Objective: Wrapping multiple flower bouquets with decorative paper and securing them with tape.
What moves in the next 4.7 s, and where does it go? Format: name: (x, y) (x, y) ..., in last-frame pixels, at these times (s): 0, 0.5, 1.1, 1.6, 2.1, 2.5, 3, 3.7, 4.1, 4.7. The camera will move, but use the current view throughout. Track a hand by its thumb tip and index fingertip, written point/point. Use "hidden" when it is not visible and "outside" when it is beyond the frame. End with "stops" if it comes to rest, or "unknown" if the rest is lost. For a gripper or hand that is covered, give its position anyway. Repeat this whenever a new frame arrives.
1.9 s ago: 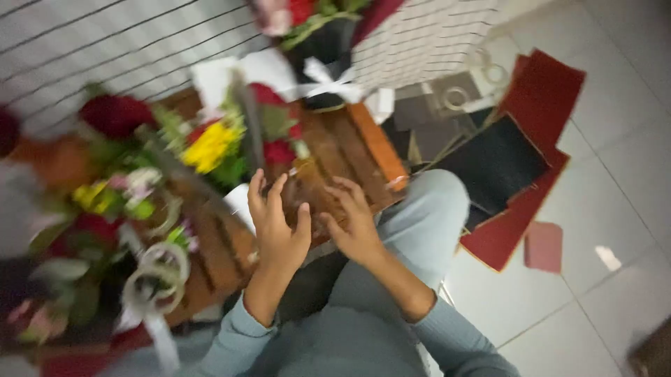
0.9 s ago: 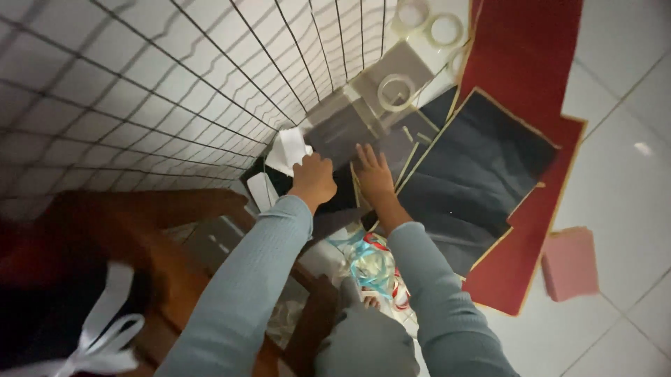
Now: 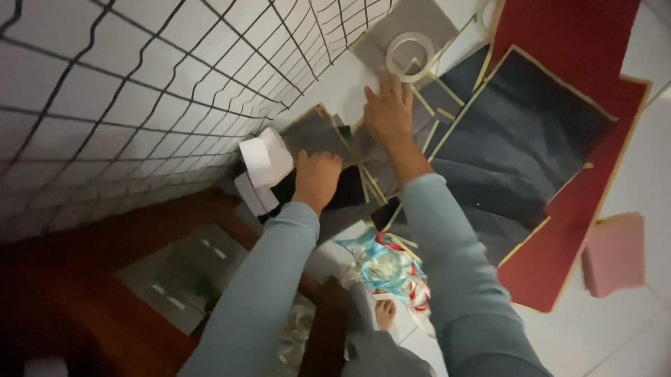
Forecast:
small translucent gray wrapping sheet: (404, 50) (368, 91) outside outside outside outside outside outside outside outside
small translucent gray wrapping sheet: hidden hidden hidden (328, 345) (267, 300) (281, 309) stops
left hand: (326, 166)/(331, 168) (323, 161)/(326, 167) outside outside outside outside outside outside outside outside
right hand: (367, 106)/(367, 90) (385, 117)/(388, 99) outside outside outside outside outside outside outside (263, 349)/(277, 328)

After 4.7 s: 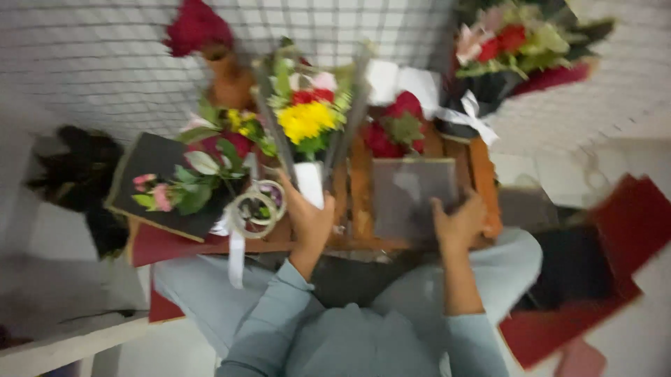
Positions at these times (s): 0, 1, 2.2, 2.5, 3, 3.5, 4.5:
yellow and red flower bouquet: (309, 131) (321, 133) (334, 126) (354, 107) hidden hidden hidden
small translucent gray wrapping sheet: (415, 197) (404, 178) (418, 100) (418, 81) hidden hidden hidden
left hand: (326, 196)/(282, 170) (331, 196)/(290, 167) (339, 200)/(306, 157) (449, 165)/(459, 132) (522, 164)/(530, 156) (471, 185)/(468, 183) (469, 184)/(461, 176)
right hand: (434, 202)/(467, 190) (416, 187)/(447, 161) (402, 130)/(453, 92) (502, 147)/(513, 132) (540, 216)/(541, 211) (518, 214)/(518, 215) (549, 235)/(562, 238)

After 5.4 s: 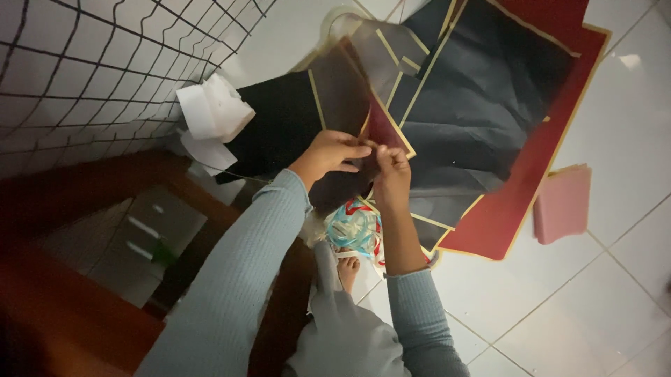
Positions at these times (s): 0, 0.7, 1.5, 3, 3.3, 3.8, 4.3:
red gold-edged wrapping sheet: (386, 128) (365, 150) (377, 117) (386, 136) (380, 135) (382, 133) (388, 140)
left hand: (372, 149)/(357, 143) (342, 137)/(354, 110) (376, 156)/(371, 146) (354, 150)/(355, 143) (353, 151)/(357, 144) (360, 150)/(366, 145) (366, 145)/(364, 165)
right hand: (383, 144)/(384, 153) (387, 147)/(401, 143) (392, 144)/(395, 134) (390, 164)/(431, 155) (403, 157)/(411, 152) (405, 154)/(415, 146) (402, 157)/(406, 165)

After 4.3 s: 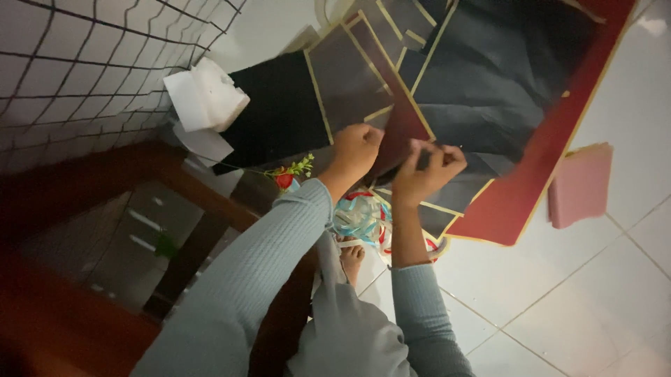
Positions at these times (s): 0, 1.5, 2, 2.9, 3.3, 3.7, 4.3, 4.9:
large translucent gray wrapping sheet: (348, 86) outside outside outside outside outside outside outside
large translucent gray wrapping sheet: hidden hidden outside outside outside outside (235, 371) outside
red gold-edged wrapping sheet: (401, 120) (432, 191) (406, 285) outside stops
left hand: (375, 127)/(373, 148) outside outside outside outside outside outside outside
right hand: (415, 138)/(419, 147) (476, 187)/(508, 175) outside outside outside outside outside outside

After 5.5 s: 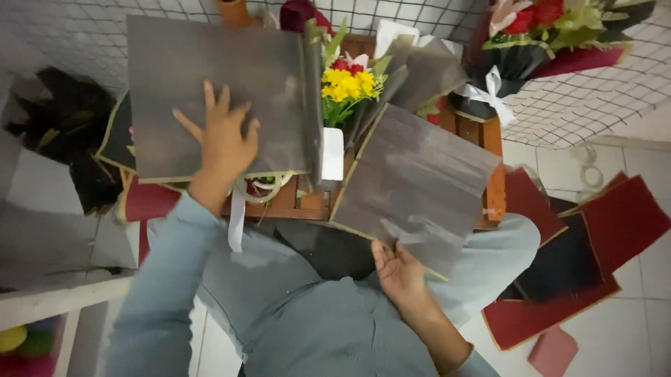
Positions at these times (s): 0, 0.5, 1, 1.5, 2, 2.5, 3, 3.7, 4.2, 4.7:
large translucent gray wrapping sheet: (415, 191) (422, 190) (421, 203) (419, 207) (462, 164) (446, 221) (437, 207) (430, 199) (450, 201) (445, 205)
left hand: (253, 122)/(249, 107) (361, 206)/(359, 214) (364, 197)/(359, 197) (375, 173)/(370, 178) (381, 186)/(363, 157) (381, 178)/(384, 162) (435, 232)/(440, 198) (453, 216)/(464, 193) (432, 195)/(430, 171) (416, 182)/(415, 166)
right hand: (399, 244)/(392, 241) (366, 274)/(339, 272) (472, 184)/(481, 174) (423, 256)/(422, 240) (508, 181)/(515, 179) (510, 212)/(504, 210) (463, 256)/(484, 214) (463, 238)/(464, 206) (422, 234)/(434, 194) (432, 205)/(444, 180)

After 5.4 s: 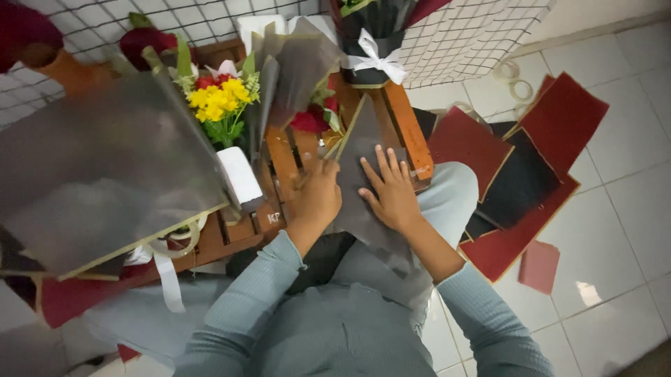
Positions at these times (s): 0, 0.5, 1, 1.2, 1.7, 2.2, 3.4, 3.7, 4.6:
large translucent gray wrapping sheet: (367, 186) (363, 187) (366, 177) (366, 178) (352, 176) (366, 176) (368, 175) (371, 173) (369, 199)
white tape roll: (175, 227) (175, 227) (175, 227) (175, 227) (189, 230) (203, 233) (175, 214) (212, 191) (376, 169)
left hand: (332, 183)/(334, 168) (333, 204)/(333, 182) (338, 207)/(334, 190) (354, 217)/(342, 186) (344, 212)/(338, 192) (348, 205)/(342, 192) (337, 211)/(339, 208) (329, 217)/(331, 217) (341, 228)/(345, 200)
right hand: (360, 191)/(362, 160) (349, 187)/(350, 159) (288, 204)/(281, 198) (217, 230)/(210, 224) (196, 224)/(191, 224) (213, 215)/(216, 219) (201, 211)/(189, 204) (250, 206)/(243, 196) (385, 188)/(382, 186)

